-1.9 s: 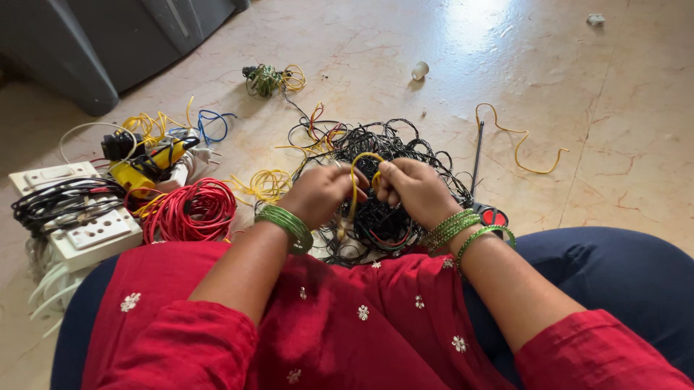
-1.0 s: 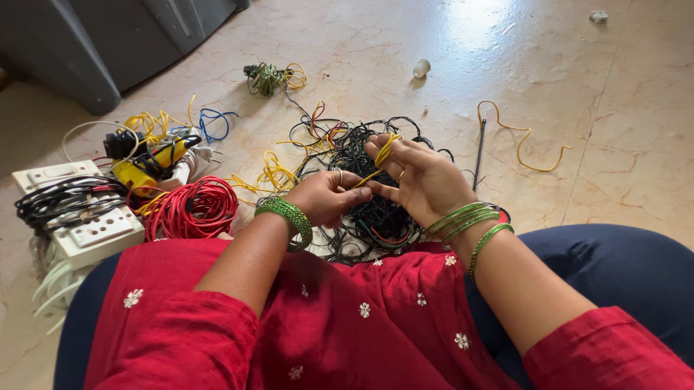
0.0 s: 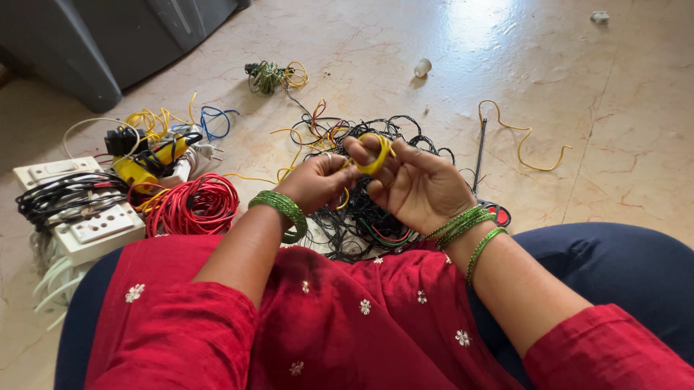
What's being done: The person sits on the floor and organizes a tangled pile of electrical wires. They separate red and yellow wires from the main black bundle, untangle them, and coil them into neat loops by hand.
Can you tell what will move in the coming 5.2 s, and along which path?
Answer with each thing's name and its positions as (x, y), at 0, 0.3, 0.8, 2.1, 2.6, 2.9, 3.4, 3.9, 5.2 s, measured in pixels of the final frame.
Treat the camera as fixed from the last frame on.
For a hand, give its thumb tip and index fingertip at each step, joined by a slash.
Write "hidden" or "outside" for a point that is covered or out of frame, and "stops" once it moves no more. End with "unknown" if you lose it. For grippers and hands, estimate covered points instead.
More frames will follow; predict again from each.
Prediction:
long yellow wire coil: (374, 155) (376, 147) (360, 155) (370, 154) (376, 164) (350, 178) (387, 162) (457, 158) (421, 125)
left hand: (358, 170)/(355, 182) (363, 197)/(369, 175) (356, 194)/(348, 183) (334, 174)/(332, 161) (336, 179)/(350, 178) (329, 168)/(327, 161) (280, 123)/(281, 150) (155, 142)/(171, 146) (311, 159)/(280, 172)
right hand: (402, 141)/(372, 143) (401, 135)/(371, 136) (367, 188)/(360, 169) (397, 136)/(376, 145) (371, 191)/(380, 169) (375, 173)/(389, 173) (434, 141)/(439, 155) (469, 138)/(460, 151) (447, 110)/(435, 117)

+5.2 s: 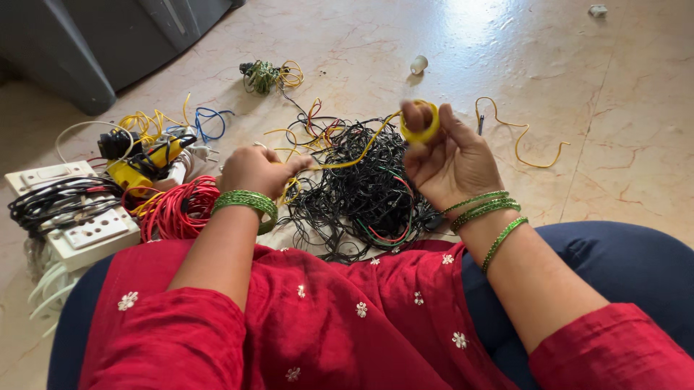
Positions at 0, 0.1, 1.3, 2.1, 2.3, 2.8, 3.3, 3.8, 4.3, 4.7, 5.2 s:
long yellow wire coil: (419, 122) (414, 119) (371, 153) (386, 168) (393, 134) (367, 176) (384, 162) (390, 137) (363, 187) (371, 182) (417, 136)
left hand: (308, 158)/(276, 172) (312, 168)/(282, 181) (368, 205)/(365, 192) (348, 172)/(332, 192) (363, 191)/(346, 189) (358, 189)/(343, 183) (346, 173)/(324, 188) (351, 219)/(348, 204) (344, 147)/(333, 147) (291, 141)/(281, 149) (336, 183)/(336, 182)
right hand: (445, 107)/(433, 115) (443, 110)/(429, 108) (369, 174)/(367, 153) (398, 135)/(392, 160) (427, 124)/(397, 123) (364, 194)/(374, 180) (400, 137)/(387, 152) (381, 160)/(381, 133) (365, 194)/(380, 193) (384, 161)/(377, 176) (423, 122)/(414, 125)

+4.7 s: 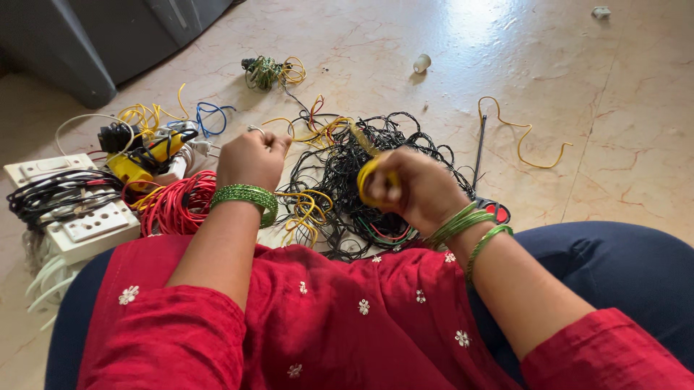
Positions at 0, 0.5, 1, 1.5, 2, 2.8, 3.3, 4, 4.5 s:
long yellow wire coil: (374, 179) (421, 133) (358, 201) (378, 142) (385, 148) (393, 138) (373, 151) (365, 194) (349, 156)
left hand: (293, 136)/(283, 145) (338, 179)/(338, 178) (338, 167)/(318, 167) (354, 175)/(344, 184) (353, 184)/(348, 190) (342, 156)/(333, 170) (354, 193)/(355, 187) (347, 171)/(311, 177) (323, 148)/(301, 144)
right hand: (387, 157)/(380, 172) (427, 119)/(418, 121) (347, 187)/(363, 209) (403, 126)/(374, 130) (376, 186)/(388, 155) (416, 125)/(394, 119) (370, 177)/(361, 148) (349, 205)/(368, 202) (338, 167)/(352, 161)

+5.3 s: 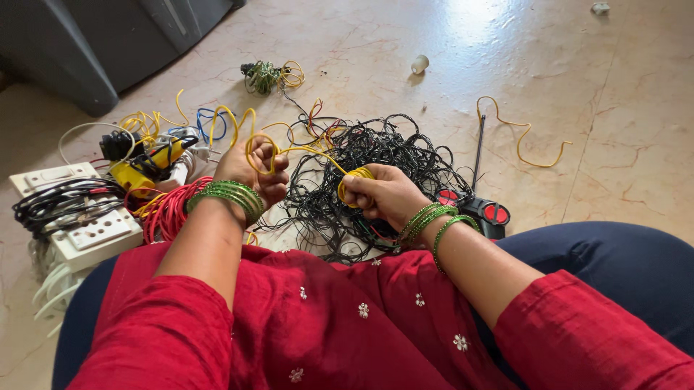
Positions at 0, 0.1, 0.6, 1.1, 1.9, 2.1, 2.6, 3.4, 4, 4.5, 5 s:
long yellow wire coil: (354, 184) (351, 187) (363, 173) (379, 165) (402, 154) (407, 158) (384, 170) (347, 200) (350, 180) (355, 186) (385, 163)
left hand: (262, 129)/(263, 151) (247, 120)/(264, 138) (276, 143)/(272, 141) (252, 138)/(249, 124) (183, 141)/(190, 152) (181, 143)/(182, 150) (293, 142)/(297, 131) (324, 171)/(328, 167) (347, 221)/(338, 211) (337, 210)/(336, 197) (313, 160)/(310, 172)
right hand: (347, 178)/(351, 188) (345, 180)/(348, 189) (351, 174)/(352, 182) (362, 166)/(370, 173) (384, 152)/(397, 161) (390, 155)/(404, 163) (370, 170)/(384, 180) (348, 187)/(336, 194) (342, 205)/(340, 177) (346, 207)/(352, 202) (396, 134)/(384, 149)

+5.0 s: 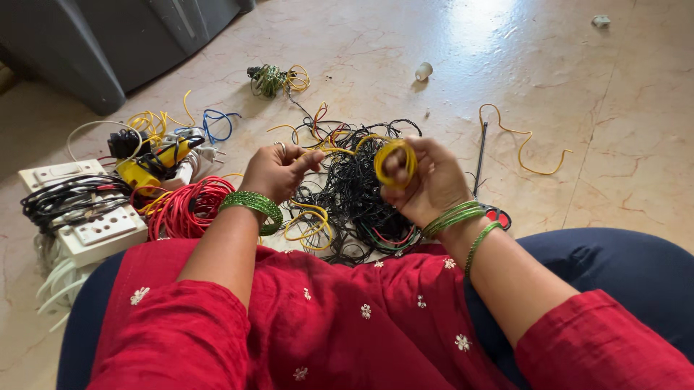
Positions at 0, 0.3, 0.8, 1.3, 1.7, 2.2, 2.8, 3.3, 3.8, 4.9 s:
long yellow wire coil: (395, 164) (396, 133) (383, 153) (395, 164) (398, 162) (360, 191) (370, 161) (370, 164) (386, 186) (359, 177)
left hand: (322, 158)/(318, 170) (350, 201)/(348, 194) (353, 218)/(361, 178) (315, 158)/(320, 153) (319, 160)/(318, 158) (323, 169)/(315, 164) (320, 219)/(355, 197) (348, 224)/(344, 228) (297, 133)/(285, 152) (330, 142)/(336, 160)
right hand: (409, 135)/(396, 150) (424, 114)/(392, 120) (379, 193)/(380, 165) (378, 184)/(387, 176) (384, 177)/(393, 171) (364, 187)/(354, 189) (360, 190)/(358, 154) (370, 194)/(366, 179) (360, 192)/(370, 197) (348, 197)/(356, 186)

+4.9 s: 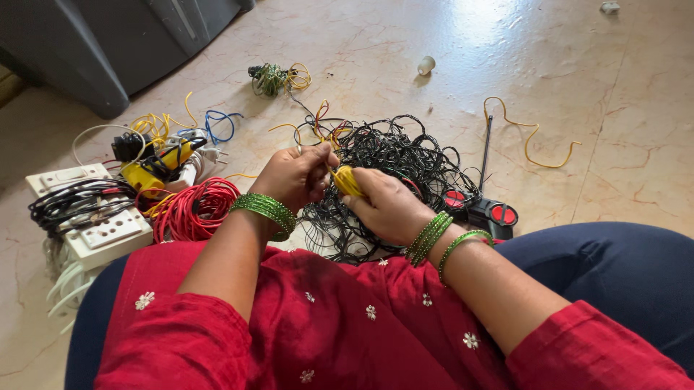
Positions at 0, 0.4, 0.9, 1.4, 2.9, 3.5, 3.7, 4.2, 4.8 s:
long yellow wire coil: (347, 181) (344, 186) (342, 185) (288, 169) (221, 151) stops
thin yellow wire strand: (245, 175) (245, 175) (245, 175) (245, 175) (288, 132) (282, 163) (281, 174) (258, 168) (263, 179)
left hand: (327, 144)/(334, 161) (338, 160)/(337, 158) (357, 163)/(358, 162) (286, 151)/(273, 151) (265, 164)/(273, 167) (295, 202)/(295, 199) (254, 196)/(249, 185) (244, 169)/(221, 141) (264, 189)/(282, 175)
right hand: (347, 198)/(355, 187) (356, 193)/(342, 189) (365, 170)/(336, 168) (370, 184)/(370, 195) (362, 203)/(366, 211) (363, 205)/(369, 209) (360, 207)/(367, 213) (355, 208)/(364, 213) (355, 210)/(369, 215)

